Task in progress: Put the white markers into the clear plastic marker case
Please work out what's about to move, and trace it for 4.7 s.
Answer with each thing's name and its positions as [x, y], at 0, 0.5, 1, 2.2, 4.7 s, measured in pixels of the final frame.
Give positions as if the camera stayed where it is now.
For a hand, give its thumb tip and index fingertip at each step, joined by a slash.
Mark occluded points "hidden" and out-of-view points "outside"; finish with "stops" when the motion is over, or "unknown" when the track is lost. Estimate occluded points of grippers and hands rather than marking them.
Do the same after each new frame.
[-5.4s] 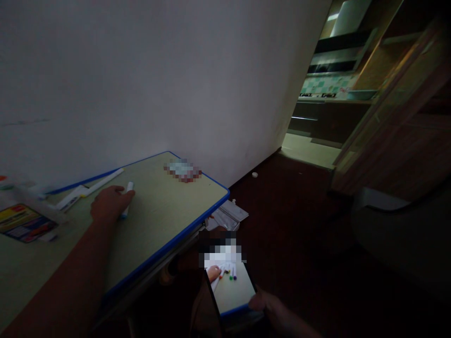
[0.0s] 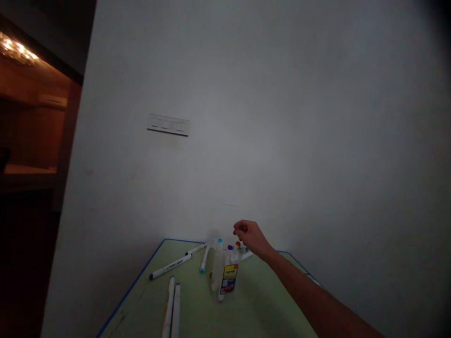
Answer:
clear plastic marker case: [225, 271] [229, 271] [244, 275] [251, 276] [253, 276]
white marker with blue cap: [204, 259] [204, 259] [204, 259] [218, 231] hidden
right hand: [237, 233]/[234, 231] [238, 282]/[234, 255] [240, 307]/[231, 276] [246, 304]/[240, 275] [248, 304]/[241, 271]

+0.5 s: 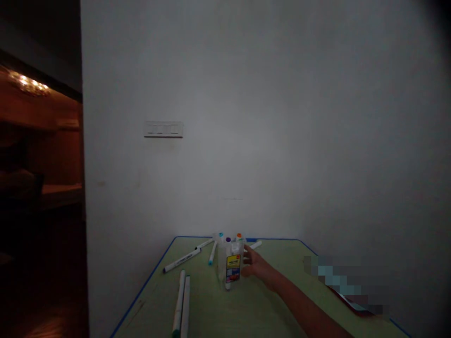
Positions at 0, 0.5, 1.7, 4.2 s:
clear plastic marker case: [231, 261] [243, 264] [252, 264] [254, 264]
white marker with blue cap: [213, 253] [213, 253] [217, 226] hidden
right hand: [242, 271]/[237, 246] [241, 293]/[234, 265] [248, 291]/[243, 264] [252, 290]/[245, 261]

